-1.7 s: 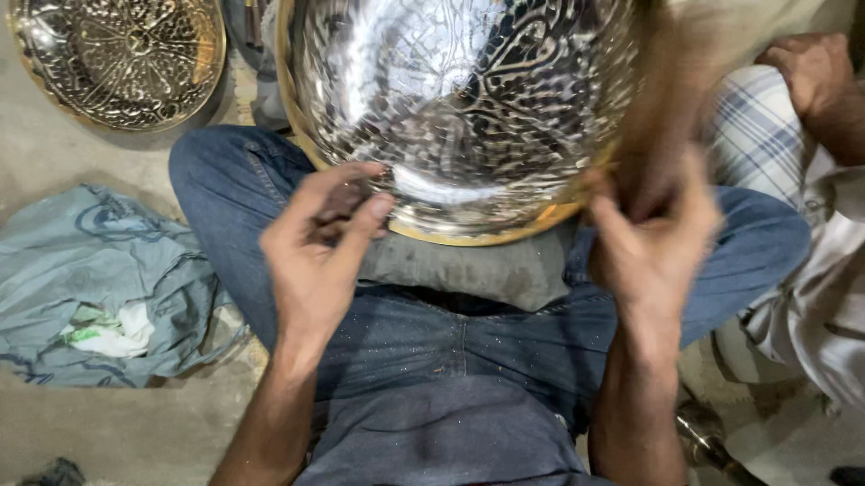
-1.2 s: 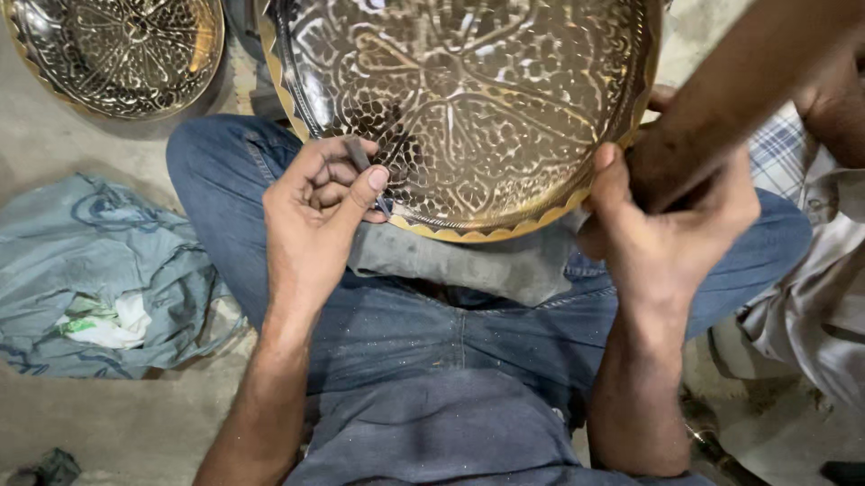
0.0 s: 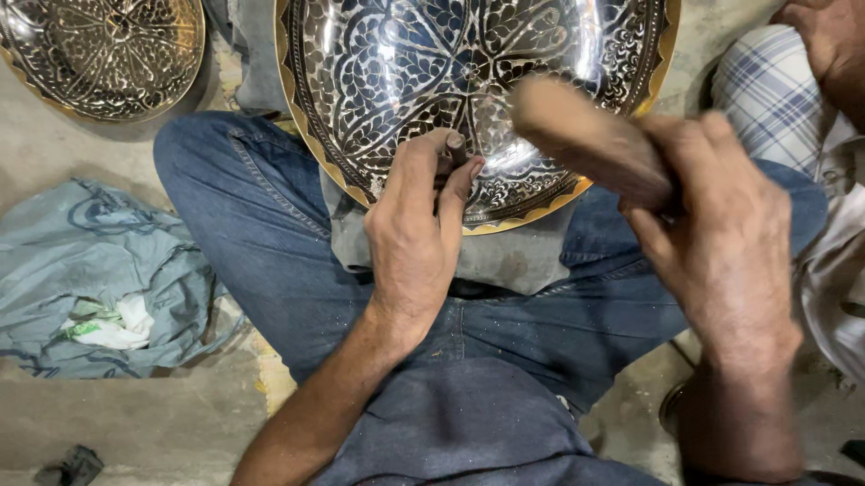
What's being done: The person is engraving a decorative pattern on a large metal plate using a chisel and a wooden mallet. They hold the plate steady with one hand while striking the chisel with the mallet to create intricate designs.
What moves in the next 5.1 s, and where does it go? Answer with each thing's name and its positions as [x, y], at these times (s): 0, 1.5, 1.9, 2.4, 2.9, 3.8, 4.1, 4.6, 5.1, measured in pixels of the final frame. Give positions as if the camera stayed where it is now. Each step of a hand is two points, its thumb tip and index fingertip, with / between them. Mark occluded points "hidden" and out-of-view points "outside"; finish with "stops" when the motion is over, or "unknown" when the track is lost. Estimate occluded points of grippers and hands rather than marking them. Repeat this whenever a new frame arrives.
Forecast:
small steel chisel: [456, 153] [436, 162] [442, 151] [440, 159] [444, 148] [437, 168] [453, 145] [442, 154] [445, 151]
wooden stick mallet: [601, 146] [547, 116] [546, 92] [548, 115] [574, 80] [552, 140] [561, 109] [559, 121] [551, 104]
left hand: [470, 167]/[449, 137] [452, 172]/[429, 131] [457, 166]/[433, 132] [455, 168]/[435, 129] [453, 166]/[436, 128] [449, 165]/[438, 125] [454, 166]/[444, 132] [450, 162]/[431, 128] [449, 165]/[435, 136]
right hand: [620, 188]/[649, 121] [613, 125]/[641, 61] [615, 124]/[635, 71] [626, 117]/[643, 73] [622, 140]/[650, 83] [637, 149]/[659, 112] [620, 156]/[653, 111] [612, 134]/[652, 99] [629, 144]/[654, 90]

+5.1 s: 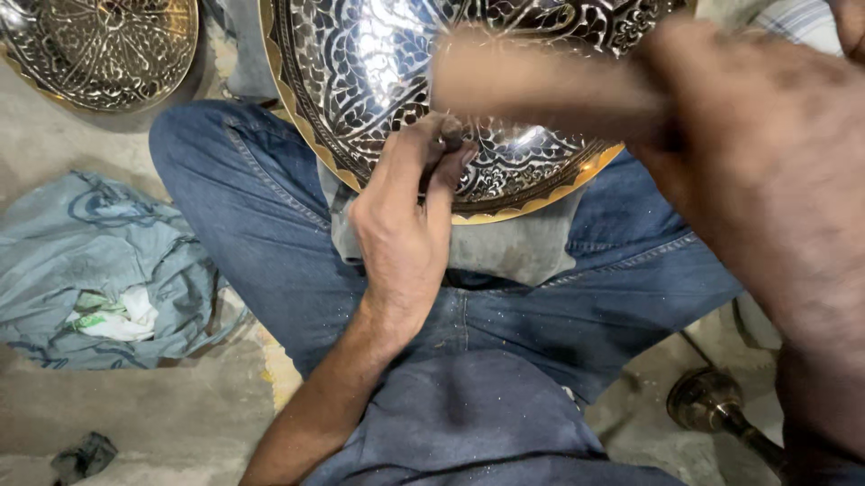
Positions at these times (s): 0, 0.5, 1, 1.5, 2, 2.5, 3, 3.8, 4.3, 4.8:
small steel chisel: [447, 138] [426, 155] [433, 137] [376, 139] [486, 136] [480, 131] [480, 131] [479, 135] [483, 131] [473, 141]
wooden stick mallet: [557, 88] [541, 103] [553, 53] [723, 88] [666, 77] [589, 116] [598, 119] [592, 123] [615, 96] [583, 129]
left hand: [452, 153]/[437, 123] [451, 153]/[431, 131] [457, 153]/[431, 131] [410, 148]/[384, 114] [495, 157]/[479, 115] [478, 154]/[473, 108] [478, 153]/[470, 107] [479, 152]/[468, 114] [480, 155]/[473, 114] [476, 158]/[474, 105]
right hand: [638, 128]/[666, 70] [611, 95]/[639, 47] [608, 114]/[636, 47] [618, 155]/[775, 99] [618, 136]/[678, 86] [638, 154]/[665, 106] [670, 145]/[701, 101] [649, 152]/[690, 105] [637, 147]/[688, 108] [645, 152]/[693, 123]

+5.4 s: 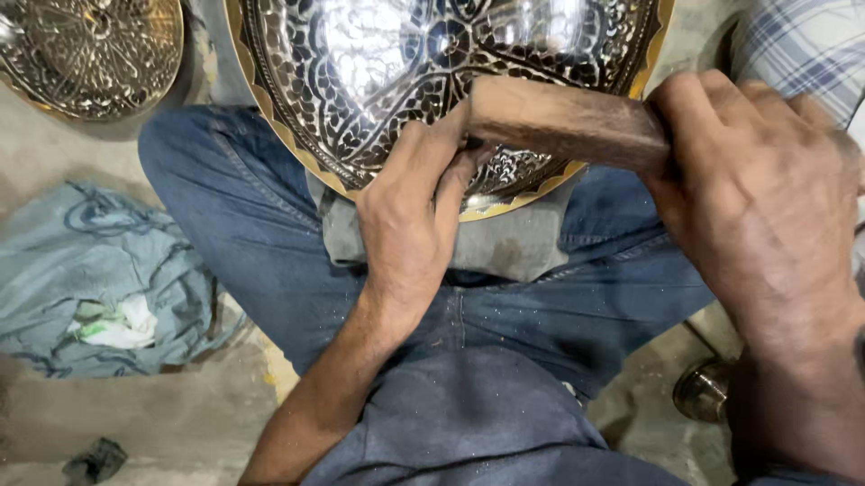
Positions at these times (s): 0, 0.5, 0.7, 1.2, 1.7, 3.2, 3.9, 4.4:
small steel chisel: [469, 139] [456, 129] [462, 128] [461, 129] [449, 131] [483, 131] [476, 135] [484, 129]
wooden stick mallet: [574, 124] [587, 107] [581, 99] [575, 112] [569, 102] [596, 140] [578, 147] [637, 109]
left hand: [473, 155]/[467, 107] [465, 149]/[456, 107] [462, 149]/[454, 105] [461, 151]/[453, 109] [460, 149]/[449, 106] [481, 158]/[483, 106] [479, 156]/[478, 100] [480, 161]/[478, 110]
right hand: [642, 147]/[683, 116] [642, 142]/[680, 109] [635, 122]/[674, 89] [646, 140]/[675, 83] [637, 122]/[676, 72] [631, 193]/[664, 139] [626, 188]/[657, 145] [621, 197]/[658, 147]

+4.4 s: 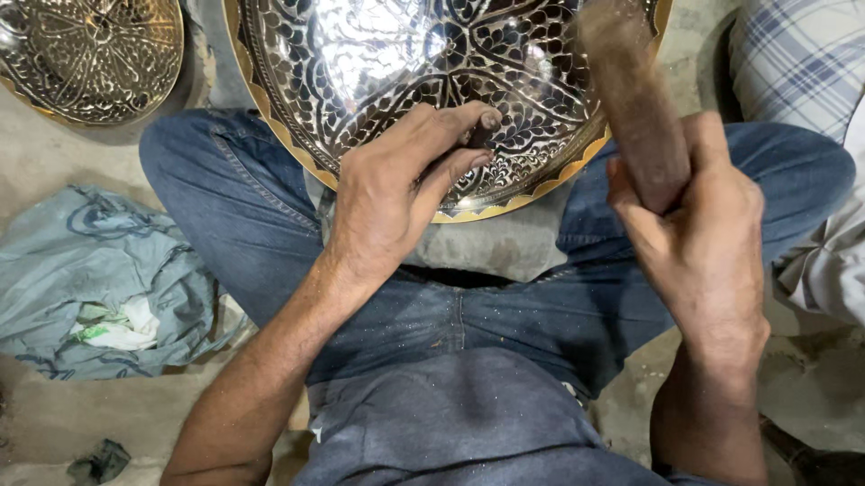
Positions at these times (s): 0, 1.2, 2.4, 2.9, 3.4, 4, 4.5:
large engraved metal plate with gold scalloped rim: [446, 46] [446, 46] [446, 46] [446, 46] [448, 49] [427, 51] [427, 51]
small steel chisel: [484, 130] [481, 128] [476, 129] [487, 130] [464, 111] [530, 118] [534, 129]
wooden stick mallet: [638, 108] [620, 129] [577, 137] [608, 116] [611, 114] [644, 113] [635, 172]
left hand: [480, 161]/[478, 110] [478, 154]/[480, 107] [481, 150]/[482, 96] [485, 159]/[484, 113] [476, 137]/[480, 99] [527, 155]/[546, 102] [523, 162]/[547, 106]
right hand: [623, 197]/[659, 146] [609, 182]/[660, 150] [626, 173]/[670, 133] [620, 163]/[674, 129] [576, 178]/[619, 132] [600, 175]/[660, 132] [620, 234]/[673, 178]

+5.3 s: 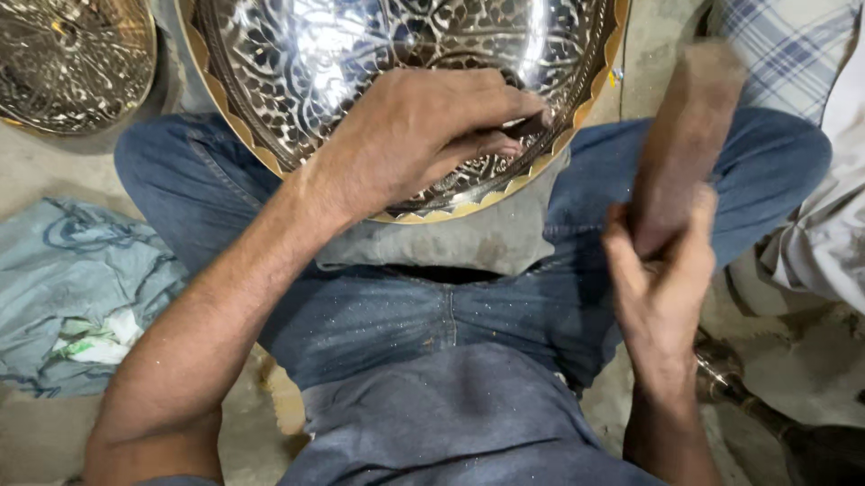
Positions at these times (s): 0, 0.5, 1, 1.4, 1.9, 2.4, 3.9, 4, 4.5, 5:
large engraved metal plate with gold scalloped rim: [406, 47] [406, 47] [406, 47] [406, 47] [406, 47] [406, 47] [406, 47] [401, 39] [392, 38] [388, 42]
small steel chisel: [527, 126] [521, 126] [525, 131] [520, 133] [521, 135] [513, 138] [494, 80] [499, 91] [499, 104] [497, 110]
wooden stick mallet: [683, 151] [650, 157] [654, 173] [710, 154] [625, 193] [592, 181] [662, 121] [617, 88] [626, 64] [637, 101]
left hand: [516, 156]/[543, 100] [508, 160]/[532, 106] [510, 165]/[527, 115] [504, 167]/[526, 113] [504, 165]/[529, 117] [505, 169]/[528, 118] [489, 114]/[499, 60] [496, 129]/[505, 78] [501, 139]/[511, 80] [495, 140]/[506, 94]
right hand: [608, 238]/[658, 171] [618, 217]/[670, 173] [610, 223]/[658, 165] [624, 212]/[685, 173] [606, 251]/[643, 185] [619, 246]/[669, 181] [567, 194]/[621, 159] [560, 167]/[607, 123] [578, 116]/[616, 75] [631, 138]/[684, 105]

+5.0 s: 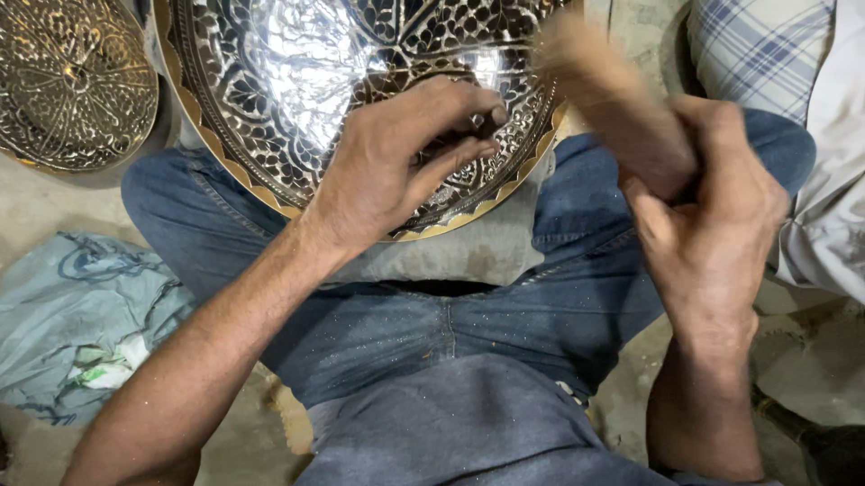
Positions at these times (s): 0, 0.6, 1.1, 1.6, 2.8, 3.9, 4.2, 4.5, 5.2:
small steel chisel: [488, 124] [503, 127] [496, 118] [499, 120] [497, 120] [500, 131] [511, 135] [509, 131] [504, 138]
wooden stick mallet: [624, 108] [607, 146] [647, 116] [632, 134] [660, 111] [588, 148] [643, 146] [593, 153] [593, 152]
left hand: [488, 154]/[496, 109] [496, 160]/[510, 108] [492, 152]/[504, 95] [491, 154]/[498, 102] [492, 157]/[501, 98] [495, 161]/[511, 103] [504, 169]/[529, 117] [505, 168]/[526, 111] [502, 170]/[521, 120]
right hand: [621, 144]/[670, 109] [627, 189]/[662, 155] [630, 179]/[666, 155] [622, 202]/[646, 157] [619, 169]/[676, 162] [627, 195]/[661, 161] [616, 185]/[667, 156] [626, 204]/[661, 175] [617, 200]/[651, 162]

